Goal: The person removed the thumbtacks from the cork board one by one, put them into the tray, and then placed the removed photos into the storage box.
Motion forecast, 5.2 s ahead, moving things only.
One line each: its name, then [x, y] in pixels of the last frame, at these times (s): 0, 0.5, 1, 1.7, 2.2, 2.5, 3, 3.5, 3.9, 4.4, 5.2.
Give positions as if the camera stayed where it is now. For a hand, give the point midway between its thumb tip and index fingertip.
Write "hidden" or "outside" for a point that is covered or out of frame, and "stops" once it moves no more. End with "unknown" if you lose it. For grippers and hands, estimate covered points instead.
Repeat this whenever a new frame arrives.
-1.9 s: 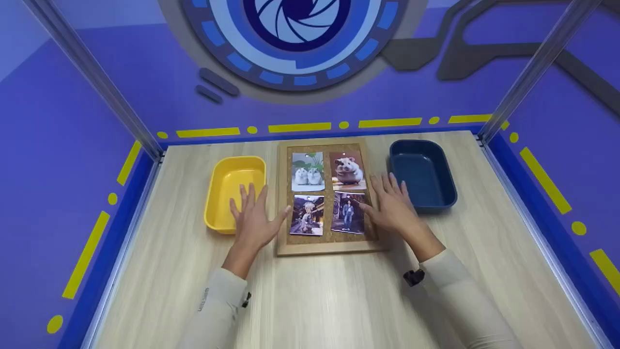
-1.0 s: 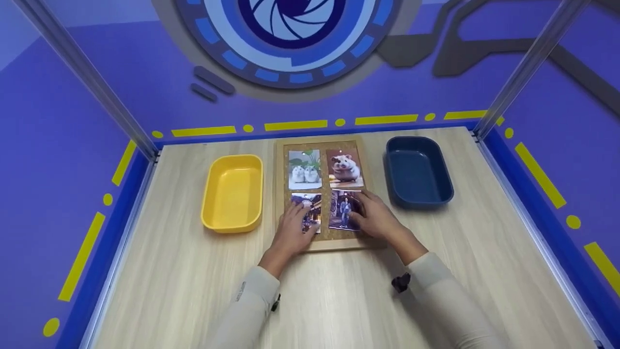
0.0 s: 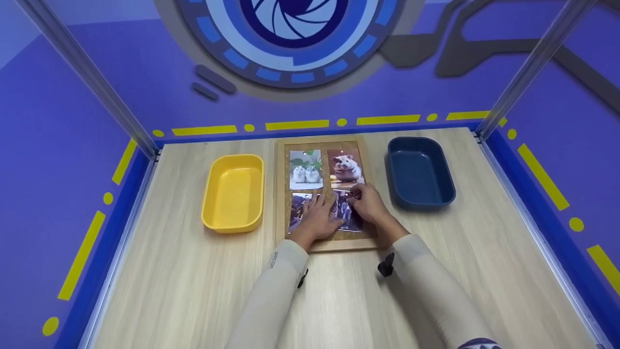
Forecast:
right hand: [352, 201] [350, 200] [349, 199] [350, 198] [349, 199] [350, 199] [351, 200] [351, 200] [351, 200] [351, 201] [366, 197]

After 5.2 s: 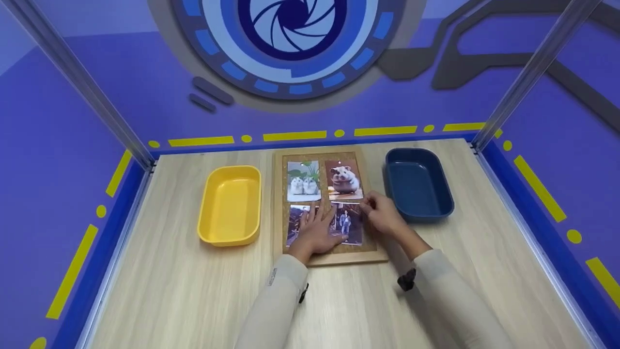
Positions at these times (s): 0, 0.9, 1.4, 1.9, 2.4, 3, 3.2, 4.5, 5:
right hand: [365, 209] [414, 198] [416, 205] [419, 206] [419, 196] [397, 196] [380, 208] [360, 227] [359, 229]

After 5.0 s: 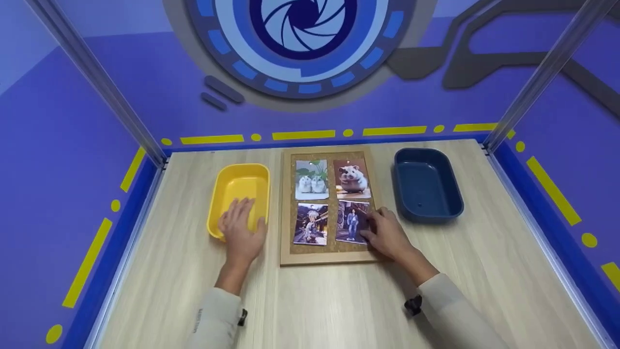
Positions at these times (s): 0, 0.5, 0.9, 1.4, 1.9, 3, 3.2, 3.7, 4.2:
left hand: [263, 212] [226, 222] stops

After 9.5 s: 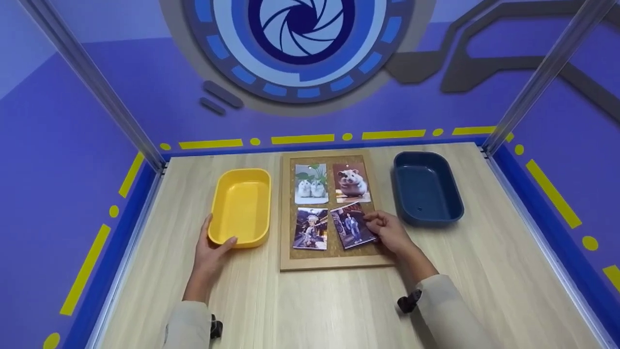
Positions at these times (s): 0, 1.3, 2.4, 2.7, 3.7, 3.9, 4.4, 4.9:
photo of a person in a blue outfit: [353, 226] [276, 206] [248, 216] [240, 219] stops
right hand: [369, 224] [293, 208] [257, 221] [257, 226] [302, 211] [318, 214] [355, 218] [371, 223]

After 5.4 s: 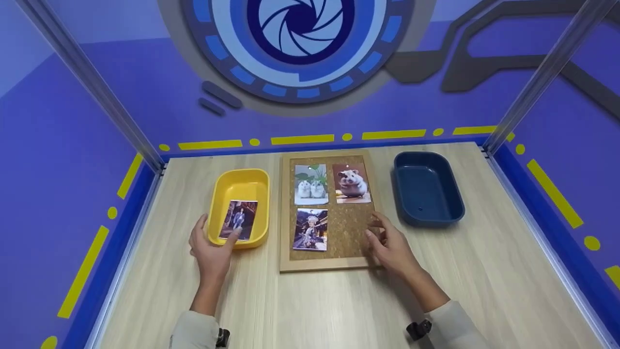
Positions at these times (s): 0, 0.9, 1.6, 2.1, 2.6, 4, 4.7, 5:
left hand: [227, 225] [280, 228] [310, 235] [315, 233] stops
right hand: [371, 225] [366, 226] [358, 227] [345, 227] [329, 220] [317, 217] stops

